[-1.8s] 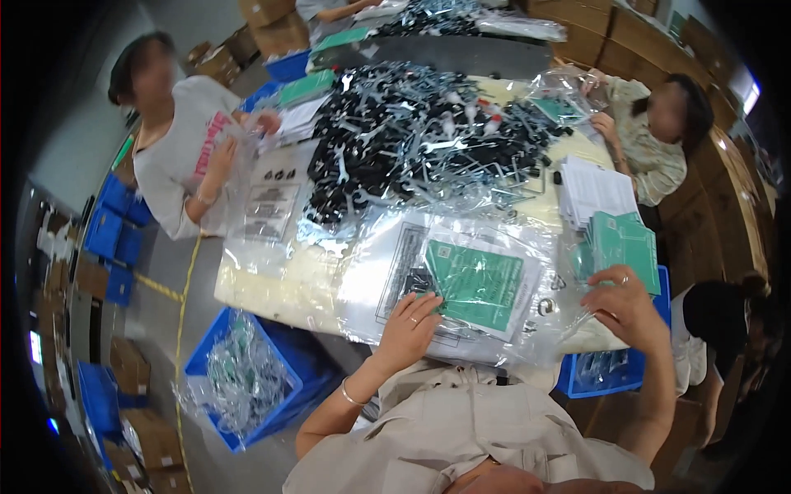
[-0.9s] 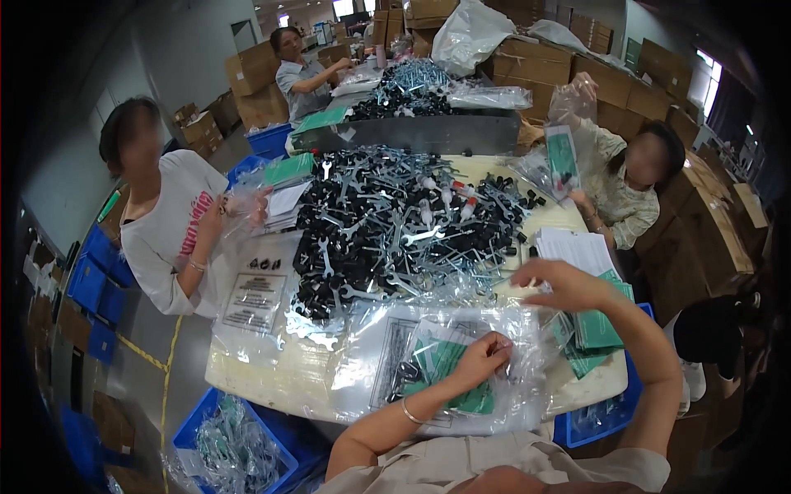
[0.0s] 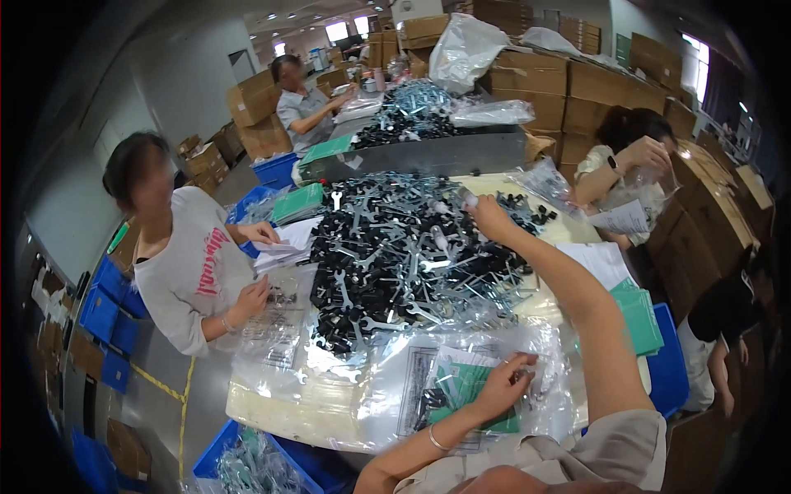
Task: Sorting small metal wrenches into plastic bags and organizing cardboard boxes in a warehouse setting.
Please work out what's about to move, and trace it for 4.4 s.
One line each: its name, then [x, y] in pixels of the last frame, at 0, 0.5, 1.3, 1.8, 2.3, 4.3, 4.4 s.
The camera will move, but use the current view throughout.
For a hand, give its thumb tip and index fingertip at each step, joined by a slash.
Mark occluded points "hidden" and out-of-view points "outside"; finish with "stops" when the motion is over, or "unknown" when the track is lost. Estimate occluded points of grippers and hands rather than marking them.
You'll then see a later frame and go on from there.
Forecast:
clear plastic bag with green manual: [482, 389] [500, 389] [505, 382] [496, 333] hidden hidden hidden
small white bottle with red cap: [467, 198] [528, 357] hidden hidden hidden hidden hidden
left hand: [528, 375]/[534, 360] [502, 361]/[507, 339] [549, 388]/[574, 354] [438, 312]/[447, 286] [552, 349]/[546, 332] [446, 382]/[440, 358] [451, 384]/[446, 360]
right hand: [472, 210]/[479, 203] [526, 369]/[522, 375] [471, 361]/[475, 354] [533, 374]/[537, 361] [509, 333]/[499, 319] [575, 440]/[580, 433] [571, 441]/[576, 433]

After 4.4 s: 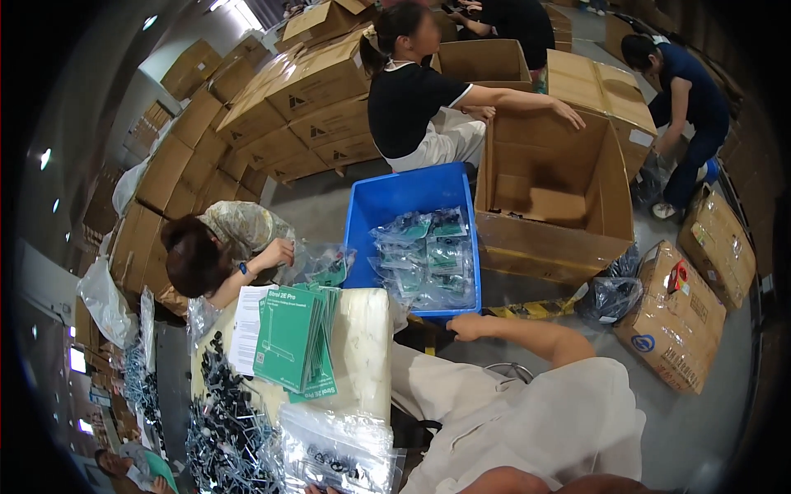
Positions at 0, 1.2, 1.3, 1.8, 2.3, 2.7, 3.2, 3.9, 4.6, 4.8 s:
clear bag of black parts: [611, 299] [611, 299] [611, 299] [611, 299] [611, 299] [604, 289] [607, 300] [596, 325] [562, 279] [544, 240]
left hand: [330, 489]/[311, 485] [338, 471]/[315, 466] [338, 472]/[314, 468] [341, 468]/[312, 464] [318, 464]/[293, 460] [302, 459]/[286, 453] [312, 461]/[299, 458] [320, 461]/[306, 458] [330, 453]/[311, 446] [330, 458]/[311, 451]
right hand: [457, 340]/[451, 330] [455, 366]/[457, 364] [456, 367]/[457, 364] [477, 363]/[481, 359] [596, 313]/[607, 302] [596, 300]/[604, 277] [592, 294]/[591, 288] [591, 334]/[591, 333] [576, 253]/[581, 259] [539, 201]/[548, 204]

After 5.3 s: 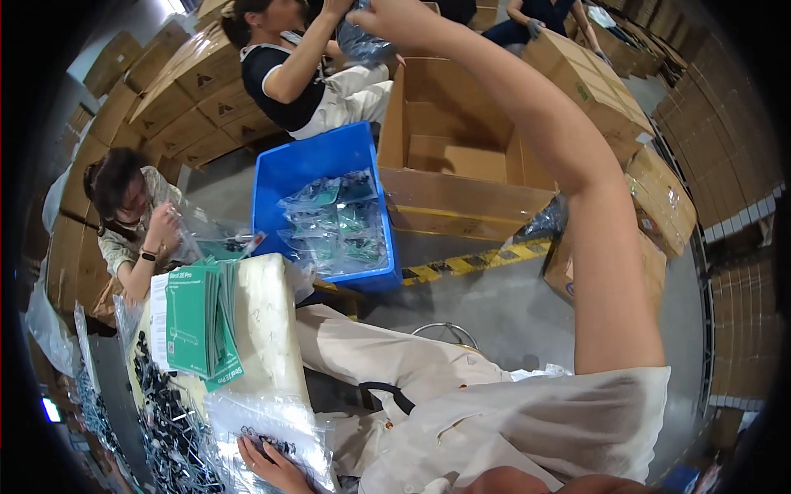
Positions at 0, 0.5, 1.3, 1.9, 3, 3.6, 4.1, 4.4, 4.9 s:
clear bag of black parts: [367, 37] [407, 41] [407, 41] [407, 41] hidden hidden hidden hidden hidden
left hand: [265, 448]/[246, 440] [263, 450]/[245, 441] [257, 438]/[240, 431] [270, 420]/[242, 414] [271, 443]/[247, 436] [299, 458]/[271, 464] [262, 441]/[239, 442] unknown
right hand: [357, 13]/outside [495, 195]/[492, 190] [475, 226]/[470, 209] [423, 321]/[419, 316] outside [262, 440]/[248, 444] [216, 413]/[203, 413] [211, 411]/[199, 408] [187, 432]/[183, 423]

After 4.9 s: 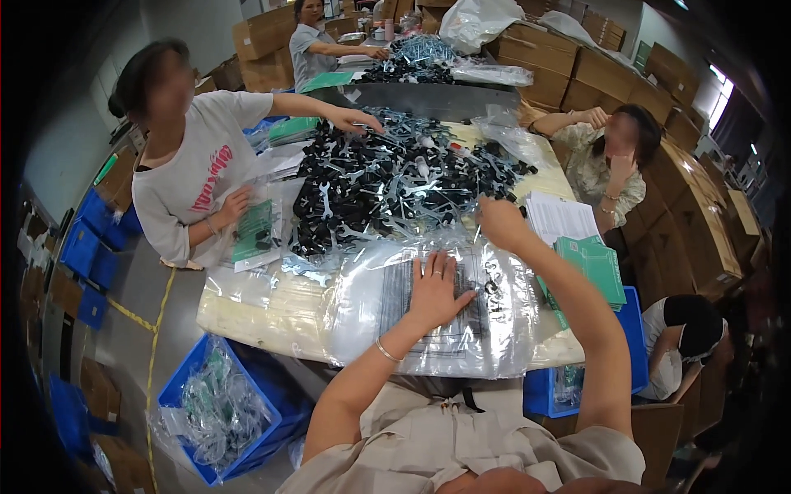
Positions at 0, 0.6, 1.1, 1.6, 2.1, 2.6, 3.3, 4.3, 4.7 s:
handful of metal hex keys: [482, 222] [467, 283] [457, 290] [446, 301] [451, 255] hidden hidden hidden hidden
heap of wrenches and black parts: [395, 183] [395, 183] [395, 183] [395, 183] [395, 183] [387, 217] [389, 217] [387, 221] [392, 224]
left hand: [471, 291]/[454, 258] [421, 316]/[418, 291] [415, 323]/[415, 295] [411, 320]/[412, 292] [366, 116]/[365, 115] [379, 114]/[375, 111] [380, 123]/[373, 124] [392, 122]/[384, 124] [391, 123]/[386, 126]
right hand: [479, 215]/[486, 211] [492, 309]/[470, 284] [487, 334]/[452, 311] [477, 332]/[441, 312] [420, 158]/[418, 162] [394, 125]/[401, 119] [390, 112]/[395, 114] [399, 127]/[406, 127] [395, 132]/[402, 131]

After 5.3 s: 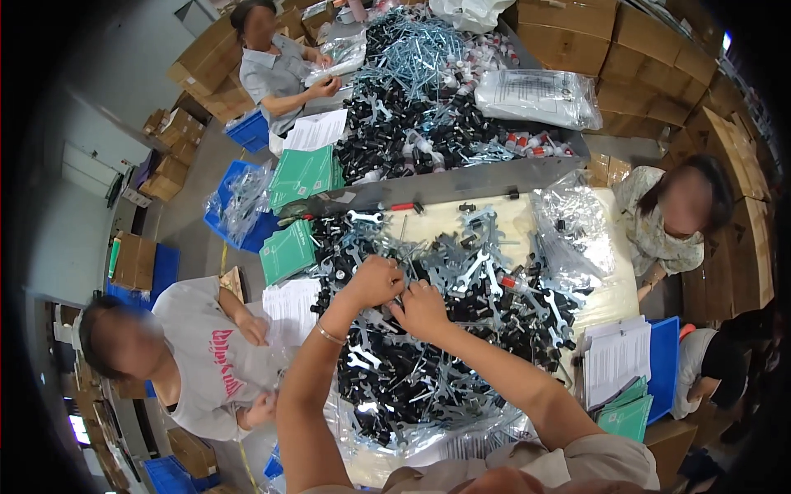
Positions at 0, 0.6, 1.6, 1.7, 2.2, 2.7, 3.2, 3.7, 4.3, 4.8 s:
heap of wrenches and black parts: [433, 327] [439, 335] [435, 333] [432, 335] [442, 339] [444, 344] [439, 349] [443, 358] [447, 353] [443, 343]
left hand: [400, 282]/[394, 279] [453, 242]/[451, 234] [502, 330]/[494, 328] [504, 347]/[496, 341] [473, 289]/[469, 274] [419, 255]/[409, 249] [366, 266]/[364, 265] [427, 250]/[429, 235] [463, 295]/[456, 290] [496, 339]/[491, 330]
right hand: [392, 305]/[407, 300] [462, 221]/[460, 203] [519, 332]/[517, 323] [529, 347]/[528, 336] [500, 279]/[502, 269] [504, 302]/[504, 289] [446, 247]/[445, 231] [467, 222]/[467, 217] [514, 212]/[514, 206] [494, 324]/[493, 316]

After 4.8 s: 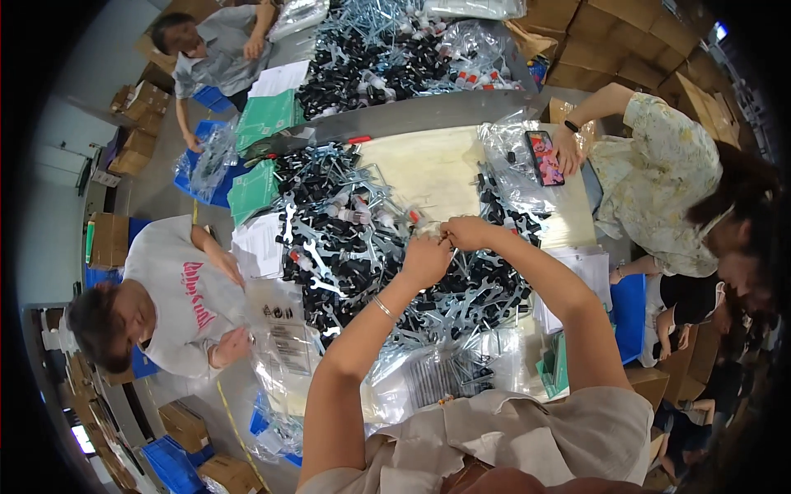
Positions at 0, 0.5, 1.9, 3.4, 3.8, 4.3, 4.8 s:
blue bin heaped with packed bags: [274, 432] [274, 432] [274, 432] [274, 432] [292, 420] [284, 412] [271, 382]
heap of wrenches and black parts: [402, 266] [375, 277] [356, 293] stops
left hand: [449, 255]/[445, 246] [461, 321]/[460, 300] [435, 473]/[435, 471] outside/[330, 493] [329, 466]/[334, 465] [314, 465]/[316, 463] [259, 425]/[260, 424]
right hand: [448, 242]/[447, 236] [495, 295]/[481, 283] [413, 417]/[408, 409] [348, 450]/[351, 447] [362, 440]/[366, 439] [353, 439]/[355, 438] [307, 423]/[309, 422]

